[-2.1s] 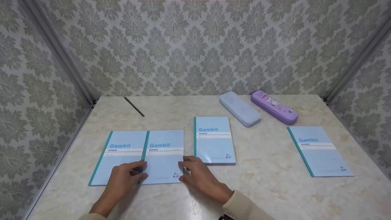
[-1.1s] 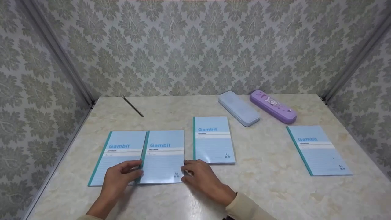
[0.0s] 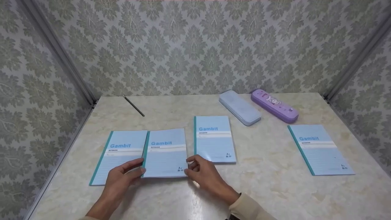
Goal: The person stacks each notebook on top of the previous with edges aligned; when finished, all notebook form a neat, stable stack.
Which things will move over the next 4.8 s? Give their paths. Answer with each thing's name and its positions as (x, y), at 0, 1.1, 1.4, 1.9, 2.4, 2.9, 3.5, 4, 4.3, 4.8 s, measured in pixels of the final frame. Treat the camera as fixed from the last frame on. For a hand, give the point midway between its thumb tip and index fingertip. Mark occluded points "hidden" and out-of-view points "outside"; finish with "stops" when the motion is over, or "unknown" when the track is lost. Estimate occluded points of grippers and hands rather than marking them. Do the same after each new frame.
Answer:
light blue Gambit notebook: (166, 153) (187, 138) (197, 135) (212, 134) (215, 135) (214, 136) stops
left hand: (142, 163) (164, 153) (175, 149) (189, 147) (195, 148) (194, 150) (194, 156) stops
right hand: (182, 165) (203, 151) (214, 149) (227, 148) (232, 149) (230, 151) (229, 156) stops

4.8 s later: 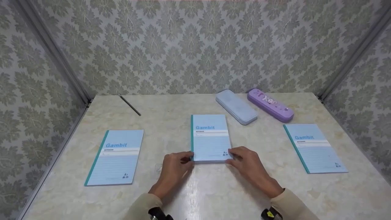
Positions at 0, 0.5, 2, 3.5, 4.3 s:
left hand: (190, 157) (172, 151) (96, 159) (89, 167) (95, 167)
right hand: (224, 154) (216, 145) (145, 165) (138, 164) (140, 159)

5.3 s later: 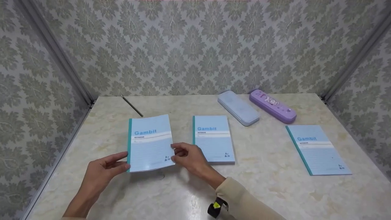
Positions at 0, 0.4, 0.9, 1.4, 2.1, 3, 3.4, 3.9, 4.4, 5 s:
light blue Gambit notebook: (150, 143) (167, 137) (191, 133) (206, 131) (213, 134) (213, 137) stops
left hand: (126, 158) (143, 152) (167, 147) (183, 145) (192, 148) (195, 154) (192, 155) (191, 155) (194, 155) (214, 146)
right hand: (168, 151) (185, 148) (207, 146) (221, 144) (227, 146) (228, 152) (229, 154) unknown

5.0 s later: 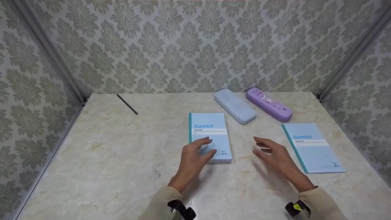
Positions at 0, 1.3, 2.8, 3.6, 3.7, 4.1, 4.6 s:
light blue Gambit notebook: (313, 147) (312, 147) (302, 148) (297, 148) (297, 148) (296, 147) (289, 139)
left hand: (210, 144) (266, 150) (287, 160) (279, 152) (279, 151) (277, 149) (268, 147)
right hand: (251, 143) (326, 149) (319, 157) (313, 156) (313, 156) (312, 155) (306, 148)

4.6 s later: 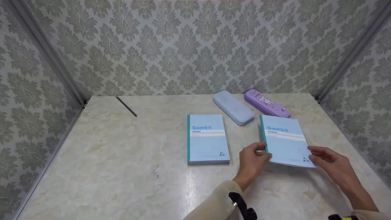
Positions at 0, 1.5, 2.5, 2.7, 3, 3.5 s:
light blue Gambit notebook: (286, 140) (229, 129) (208, 133) (207, 134) stops
left hand: (265, 148) (208, 141) (187, 145) (186, 146) (187, 148) (188, 151)
right hand: (304, 149) (245, 138) (223, 142) (221, 142) (221, 144) (221, 147)

